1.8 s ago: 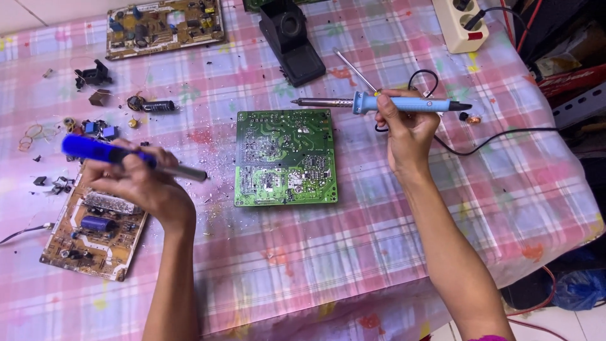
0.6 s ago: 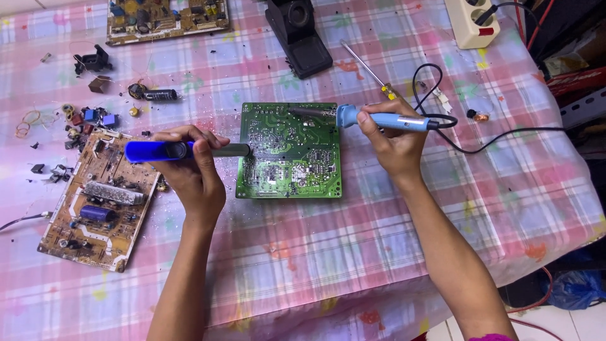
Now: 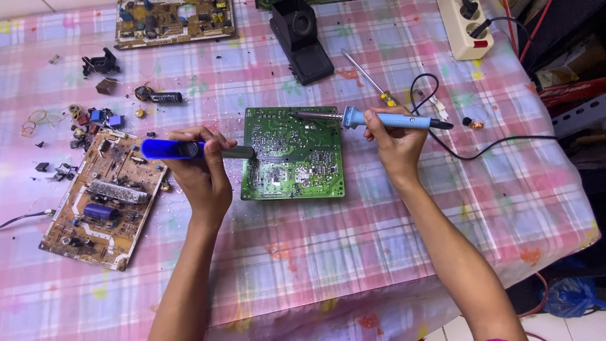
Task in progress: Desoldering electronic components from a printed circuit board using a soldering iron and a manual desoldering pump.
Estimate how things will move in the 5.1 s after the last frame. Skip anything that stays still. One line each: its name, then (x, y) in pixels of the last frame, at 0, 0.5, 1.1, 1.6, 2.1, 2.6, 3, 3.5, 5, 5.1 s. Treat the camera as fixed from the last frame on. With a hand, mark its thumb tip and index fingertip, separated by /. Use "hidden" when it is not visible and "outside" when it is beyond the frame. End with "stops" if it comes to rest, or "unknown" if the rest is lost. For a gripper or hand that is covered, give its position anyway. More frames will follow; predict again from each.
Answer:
blue and grey desoldering pump: (201, 150) (204, 141) (243, 105) (255, 101) (258, 100) (276, 65) (208, 124) (207, 132) (151, 145) (164, 140)
left hand: (210, 140)/(195, 135) (225, 136)/(185, 116) (254, 112)/(233, 91) (265, 109)/(244, 87) (268, 108)/(249, 88) (288, 66)/(271, 39) (223, 127)/(192, 115) (224, 133)/(196, 118) (156, 130)/(127, 132) (185, 132)/(162, 116)
right hand: (366, 111)/(371, 111) (369, 111)/(371, 112) (366, 122)/(370, 116) (365, 123)/(369, 119) (369, 122)/(374, 119) (379, 122)/(383, 118) (372, 119)/(376, 115) (371, 117)/(376, 113) (375, 122)/(379, 117) (376, 121)/(380, 116)

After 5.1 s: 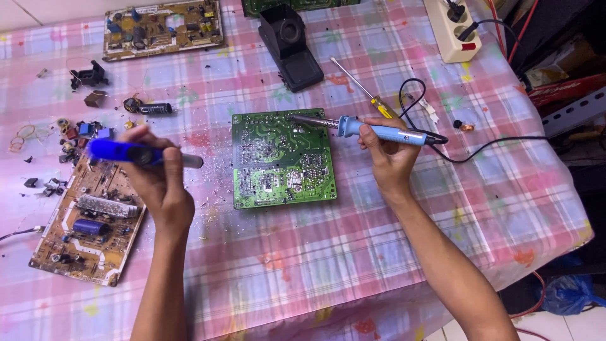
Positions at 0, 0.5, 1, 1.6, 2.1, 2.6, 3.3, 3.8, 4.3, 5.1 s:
light blue soldering iron: (364, 129) (360, 131) (351, 132) (344, 146) (368, 122) (368, 121) (330, 63) (317, 52) (319, 49) (311, 54)
blue and grey desoldering pump: (149, 155) (204, 147) (229, 148) (227, 148) (236, 141) stops
left hand: (170, 147)/(146, 131) (219, 147)/(196, 147) (240, 151)/(223, 145) (238, 150)/(217, 144) (246, 145)/(225, 137) stops
right hand: (364, 129)/(368, 123) (359, 126)/(364, 122) (347, 126)/(352, 125) (334, 147)/(338, 144) (366, 113)/(367, 113) (364, 113)/(367, 113) (320, 59)/(323, 65) (305, 48)/(318, 64) (303, 56)/(318, 63) (298, 70)/(301, 59)

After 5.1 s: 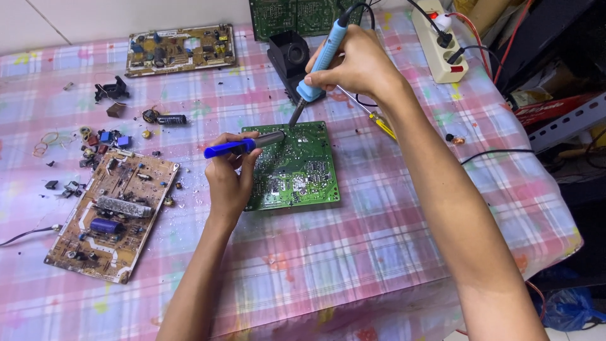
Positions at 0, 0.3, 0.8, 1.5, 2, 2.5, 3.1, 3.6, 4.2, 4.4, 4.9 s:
light blue soldering iron: (319, 69) (317, 69) (312, 65) (311, 67) (312, 66) (311, 64) (318, 63) (324, 67) (342, 75) (367, 83) (405, 96)
blue and grey desoldering pump: (247, 145) (253, 148) (243, 142) (244, 142) (247, 144) (248, 142) (250, 142) (250, 142) (252, 141) (257, 137) (273, 103)
left hand: (257, 151)/(241, 141) (264, 154)/(245, 143) (255, 148)/(233, 138) (256, 147)/(233, 136) (259, 150)/(238, 137) (259, 149)/(237, 138) (260, 148)/(239, 137) (259, 148)/(239, 139) (260, 147)/(244, 137) (264, 144)/(250, 131) (285, 115)/(271, 98)
right hand: (307, 82)/(310, 73) (309, 86)/(307, 74) (302, 78)/(305, 76) (301, 79)/(302, 80) (301, 76)/(303, 78) (301, 75)/(304, 77) (304, 71)/(313, 71) (312, 73)/(319, 71) (328, 76)/(334, 76) (360, 79)/(360, 76) (401, 87)/(404, 84)

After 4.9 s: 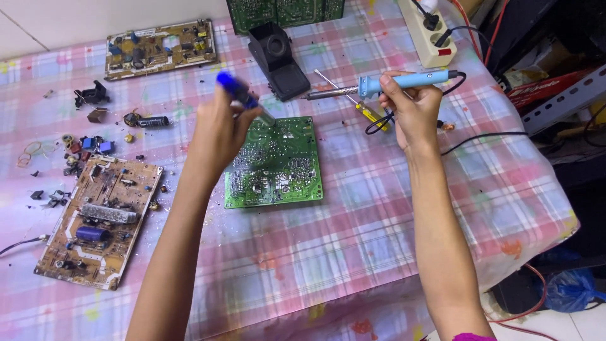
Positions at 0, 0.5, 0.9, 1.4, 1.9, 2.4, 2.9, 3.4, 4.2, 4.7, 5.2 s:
light blue soldering iron: (386, 84) (368, 100) (351, 105) (351, 107) (346, 108) (295, 62) (281, 50) (276, 55) (272, 52) (274, 60) (274, 54)
blue and grey desoldering pump: (247, 99) (218, 108) (148, 155) (150, 157) (150, 154) (146, 156) (138, 171) (136, 178) (142, 164) (154, 158) (175, 150)
left hand: (261, 111)/(244, 93) (240, 110)/(216, 94) (165, 148)/(133, 142) (165, 145)/(129, 139) (159, 146)/(132, 133) (139, 146)/(143, 134) (86, 176)/(148, 178) (115, 166)/(114, 175) (158, 153)/(135, 154) (165, 147)/(152, 145) (186, 150)/(163, 141)
right hand: (381, 74)/(386, 71) (364, 91)/(369, 87) (346, 98)/(349, 95) (344, 98)/(348, 96) (338, 100)/(343, 100) (284, 69)/(287, 68) (269, 63)/(276, 62) (269, 71)/(269, 65) (265, 69)/(265, 64) (266, 79)/(264, 68) (259, 62)/(283, 54)

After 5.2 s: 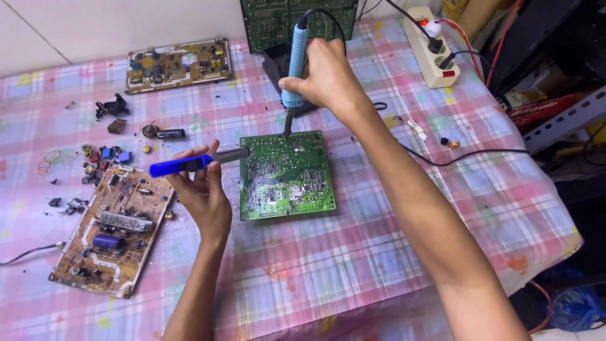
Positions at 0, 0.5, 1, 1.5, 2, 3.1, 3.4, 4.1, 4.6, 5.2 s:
light blue soldering iron: (294, 76) (296, 84) (340, 106) (356, 114) (361, 115) (373, 114) (354, 123) stops
blue and grey desoldering pump: (203, 162) (228, 142) (238, 143) (240, 141) (246, 137) (217, 167) (236, 175) (206, 185) (204, 195) (175, 201)
left hand: (212, 162)/(191, 154) (234, 143)/(216, 134) (243, 145)/(228, 135) (242, 145)/(228, 133) (252, 140)/(238, 129) (231, 165)/(215, 156) (251, 175)/(238, 168) (228, 185)/(212, 174) (224, 189)/(208, 188) (167, 195)/(140, 199)
right hand: (280, 83)/(303, 75) (288, 88)/(296, 89) (332, 104)/(337, 105) (351, 114)/(353, 112) (358, 108)/(360, 107) (372, 106)/(377, 105) (352, 115)/(354, 116) stops

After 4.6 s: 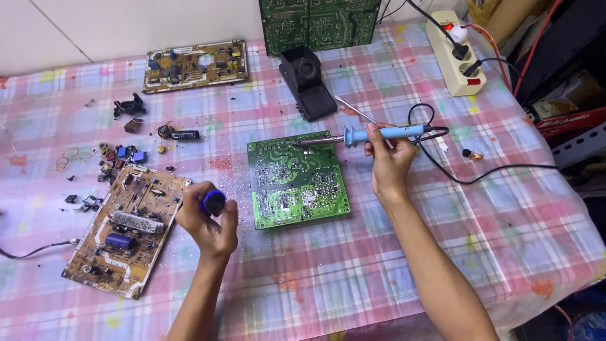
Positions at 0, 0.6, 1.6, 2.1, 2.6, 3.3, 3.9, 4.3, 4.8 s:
blue and grey desoldering pump: (213, 203) (184, 208) (212, 184) (198, 181) (249, 185) (273, 205) (258, 180) (259, 178) (258, 174)
left hand: (234, 198)/(218, 195) (176, 202)/(149, 205) (231, 176)/(212, 165) (216, 173)/(188, 166) (266, 184)/(247, 180) (296, 206)/(279, 196) (274, 183)/(260, 172) (272, 180)/(258, 171) (270, 178)/(257, 169)
right hand: (369, 123)/(373, 125) (368, 122)/(373, 124) (362, 128)/(367, 127) (370, 130)/(372, 130) (368, 134)/(369, 132) (377, 133)/(377, 131) (371, 135)/(371, 136) stops

